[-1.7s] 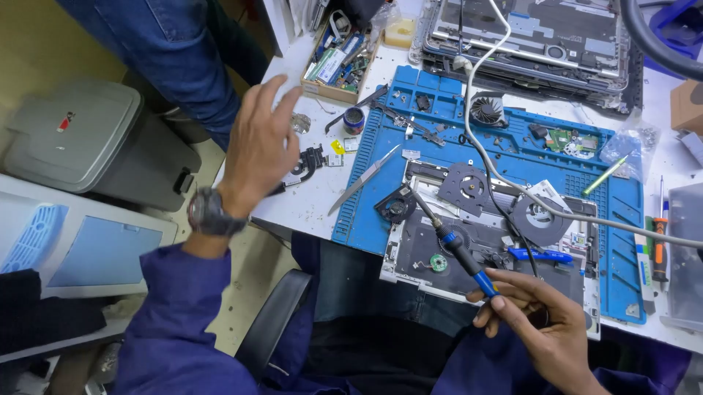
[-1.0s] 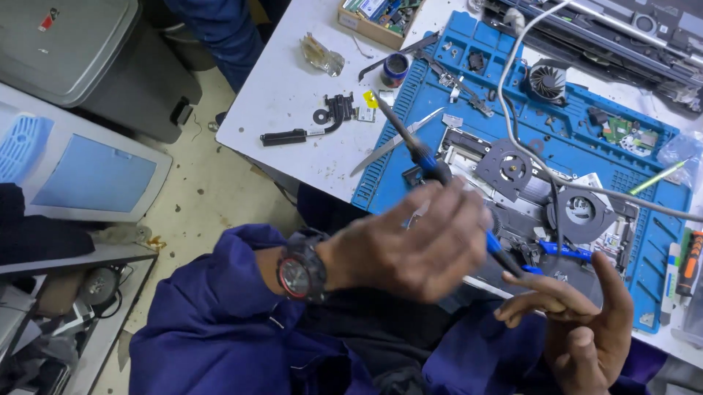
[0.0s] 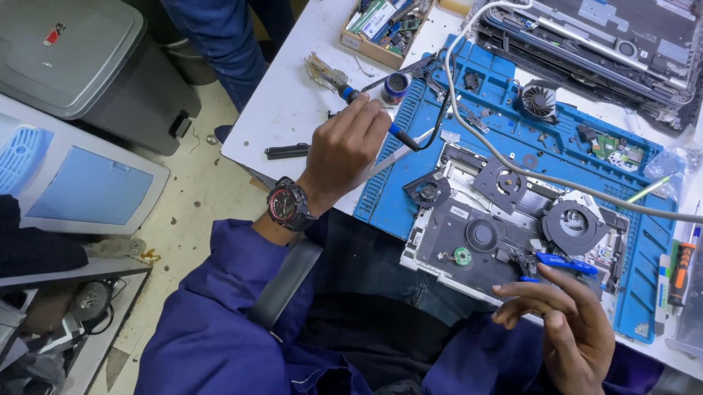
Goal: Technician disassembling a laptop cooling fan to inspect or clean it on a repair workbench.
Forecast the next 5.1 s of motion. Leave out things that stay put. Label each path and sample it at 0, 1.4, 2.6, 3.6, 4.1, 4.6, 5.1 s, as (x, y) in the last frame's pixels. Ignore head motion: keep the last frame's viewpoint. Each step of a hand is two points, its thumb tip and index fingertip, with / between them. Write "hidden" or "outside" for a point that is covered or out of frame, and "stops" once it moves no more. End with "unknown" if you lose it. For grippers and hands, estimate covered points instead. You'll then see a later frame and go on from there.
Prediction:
small round green fan motor board with wire: (462, 256) (463, 251) (512, 306) (502, 310) (496, 313) (499, 314) (542, 303)
small fan housing with grey metal plate: (427, 190) (427, 190) (427, 190) (427, 190) (427, 190) (427, 190) (440, 179)
left hand: (389, 117)/(386, 114) (460, 251)/(485, 248) (532, 304)/(526, 276) (518, 300)/(502, 262) (516, 302)/(513, 265) (519, 297)/(509, 268) (461, 217)/(471, 193)
right hand: (555, 310)/(544, 266) (517, 297)/(512, 287) (529, 316)/(528, 307) (517, 327)/(533, 303) (496, 323)/(518, 303) (495, 325)/(523, 311) (554, 310)/(568, 283)

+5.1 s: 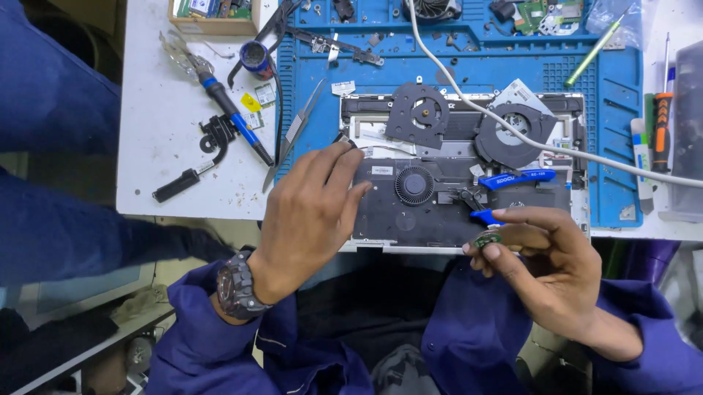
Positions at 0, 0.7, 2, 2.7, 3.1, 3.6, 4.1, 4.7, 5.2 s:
small round green fan motor board with wire: (488, 240) (485, 232) hidden hidden hidden hidden (409, 223) (399, 221) (442, 214)
small fan housing with grey metal plate: (345, 143) (343, 161) (457, 214) (445, 223) (439, 229) (447, 239) (373, 158) (370, 146) (435, 222)
small dark fan ring: hidden hidden hidden hidden hidden (493, 203) (520, 194) stops
left hand: (365, 184)/(360, 155) (327, 153)/(331, 129) (434, 221)/(463, 183) (426, 238)/(447, 186) (442, 264)/(450, 197) (442, 266)/(453, 203) (359, 170)/(358, 120) (358, 157)/(356, 112) (421, 240)/(441, 188)
right hand: (490, 251)/(498, 216) (485, 237)/(488, 221) (458, 232)/(465, 203) (448, 240)/(443, 214) (439, 252)/(445, 219) (505, 214)/(496, 199) (532, 190)/(524, 178) (429, 234)/(424, 212) (467, 221)/(455, 207)

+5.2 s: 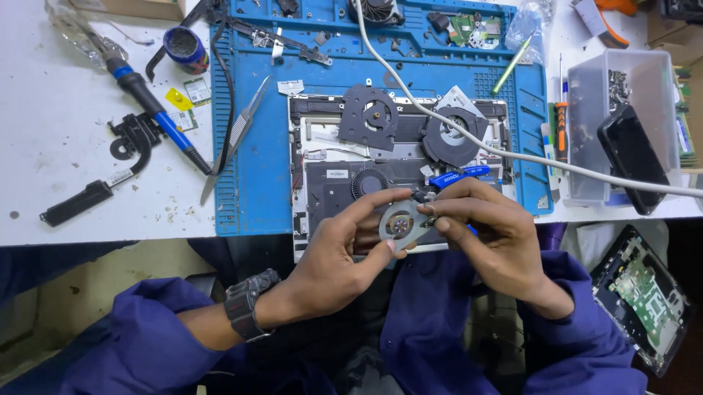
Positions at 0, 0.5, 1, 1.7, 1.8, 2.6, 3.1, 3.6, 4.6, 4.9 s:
small round green fan motor board with wire: (429, 217) (415, 220) (399, 225) (432, 186) (431, 178) (416, 218) (408, 238) stops
small fan housing with grey metal plate: (404, 224) (399, 222) (397, 221) (399, 220) (400, 224) (403, 231) (376, 191) (397, 225) (412, 263) (393, 225)
flat pry tool with green and blue band: (548, 148) (548, 148) (548, 148) (548, 148) (548, 148) (548, 148) (548, 148) (548, 148) (547, 133) (513, 160)
left hand: (397, 243)/(412, 190) (392, 239)/(409, 187) (388, 236)/(408, 187) (397, 241)/(406, 189) (396, 239)/(410, 195) (398, 240)/(414, 200) (374, 202)/(379, 157) (393, 238)/(406, 196) (408, 274)/(433, 242) (391, 237)/(405, 192)
right hand: (437, 221)/(424, 208) (432, 222)/(424, 217) (422, 232)/(410, 229) (450, 189)/(444, 190) (441, 182)/(437, 181) (432, 224)/(419, 221) (458, 208)/(455, 189) (540, 161)/(534, 156) (560, 159)/(546, 131) (573, 170)/(558, 134)

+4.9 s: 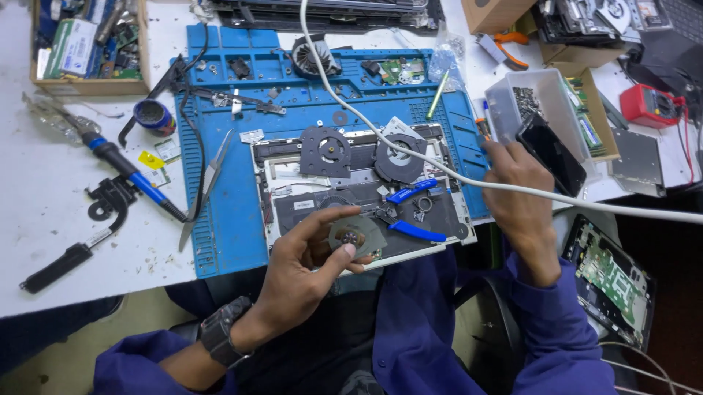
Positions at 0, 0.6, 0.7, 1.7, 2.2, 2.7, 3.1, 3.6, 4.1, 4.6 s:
small fan housing with grey metal plate: (355, 237) (356, 231) (357, 233) (363, 241) (363, 247) stops
flat pry tool with green and blue band: (454, 168) (380, 242) (389, 240) (392, 239) (385, 247) (387, 239) (382, 242) (391, 244) (389, 248) (381, 244)
left hand: (354, 248)/(360, 208) (357, 245)/(358, 203) (357, 248)/(360, 206) (361, 254)/(367, 215) (349, 261)/(369, 227) (366, 261)/(359, 232) (358, 261)/(363, 236) (361, 257)/(360, 242) (343, 261)/(360, 247) (352, 259)/(363, 237)
right hand: (503, 171)/(484, 143) (394, 248)/(380, 230) (393, 245)/(382, 230) (389, 249)/(393, 238) (392, 254)/(398, 244) (397, 246)/(401, 244) (391, 247)/(398, 247) (393, 253)/(404, 241) (394, 260)/(407, 249) (390, 248)/(399, 246)

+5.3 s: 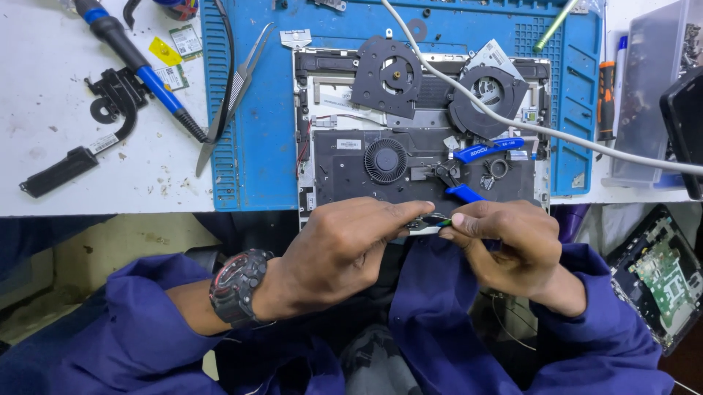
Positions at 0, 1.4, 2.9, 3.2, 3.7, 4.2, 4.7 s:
small fan housing with grey metal plate: (423, 224) (423, 218) (450, 251) (437, 245) (434, 241) (440, 263) hidden
flat pry tool with green and blue band: (444, 222) (435, 224) (481, 274) (477, 236) (472, 227) (464, 262) hidden
left hand: (391, 225)/(429, 205) (399, 222)/(421, 205) (428, 255)/(443, 246) (423, 247)/(427, 214) (421, 242)/(427, 206) (419, 275)/(442, 253) (428, 321)/(455, 307)
right hand: (445, 226)/(467, 236) (460, 240)/(453, 222) (469, 269)/(463, 243) (446, 246)/(448, 236) (441, 235)/(445, 238) (446, 273)/(446, 260) (462, 306)/(441, 295)

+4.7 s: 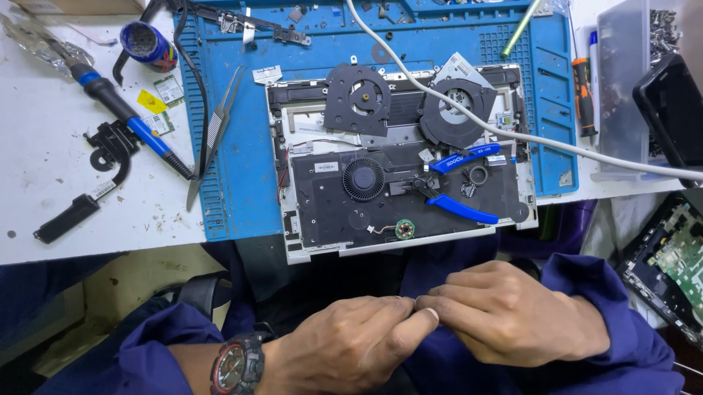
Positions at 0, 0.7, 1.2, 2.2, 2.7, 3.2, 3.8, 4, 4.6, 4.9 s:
small fan housing with grey metal plate: hidden hidden (407, 282) (494, 253) (464, 272) (503, 224) (559, 139) (572, 119) (547, 116) (548, 115)
black fan base plate with brass hub: (357, 100) (357, 100) (357, 100) (357, 100) (375, 97) (374, 150) (355, 230) (363, 236) (338, 222) (326, 205)
flat pry tool with green and blue band: hidden hidden (435, 273) hidden hidden (541, 225) (592, 131) (607, 109) (578, 99) (582, 89)
left hand: (408, 331)/(431, 315) (391, 316)/(414, 295) (391, 301)/(397, 268) (394, 236)/(395, 209) (331, 120)/(387, 52) (360, 190)/(380, 103) (358, 290)/(348, 181) (361, 260)/(355, 182) (335, 223)/(327, 186) (322, 207)/(309, 172)
right hand: (442, 313)/(423, 304) (429, 304)/(425, 304) (428, 281)/(415, 266) (516, 255)/(507, 233) (494, 272)/(473, 252) (525, 235)/(519, 212) (584, 144)/(586, 113) (593, 121)/(605, 90) (570, 112)/(575, 88) (579, 116)/(583, 87)

